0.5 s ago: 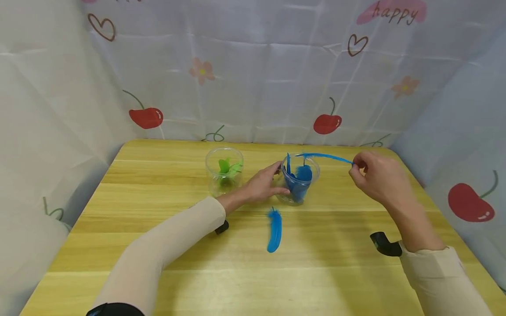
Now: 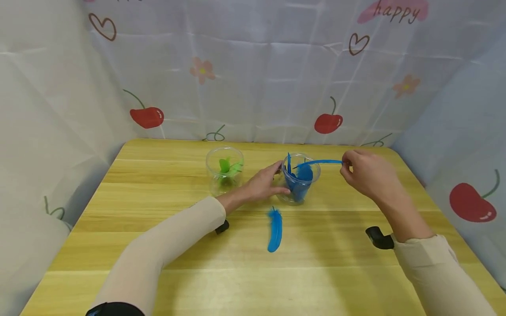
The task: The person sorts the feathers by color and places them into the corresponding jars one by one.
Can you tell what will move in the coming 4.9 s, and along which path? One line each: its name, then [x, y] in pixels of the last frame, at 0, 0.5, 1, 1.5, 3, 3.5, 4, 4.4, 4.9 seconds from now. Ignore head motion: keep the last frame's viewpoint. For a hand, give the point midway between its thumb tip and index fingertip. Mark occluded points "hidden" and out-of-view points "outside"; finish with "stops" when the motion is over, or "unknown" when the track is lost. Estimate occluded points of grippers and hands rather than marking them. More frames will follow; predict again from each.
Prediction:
blue feather: [319, 162] [310, 161] [303, 159] [296, 166] hidden hidden hidden hidden hidden
right hand: [348, 167] [334, 163] [323, 162] [311, 166] [296, 210] [288, 220] [284, 228] [281, 233] [277, 241]

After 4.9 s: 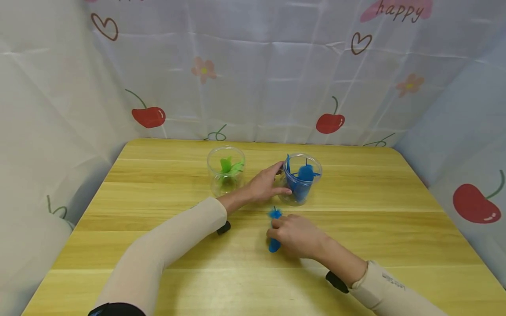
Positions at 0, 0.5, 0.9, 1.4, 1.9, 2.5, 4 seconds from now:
blue feather: [276, 231] [277, 230] [278, 228] [276, 231] [285, 212] [301, 188] hidden
right hand: [278, 241] [278, 242] [279, 241] [280, 233] [288, 219] [308, 193] unknown

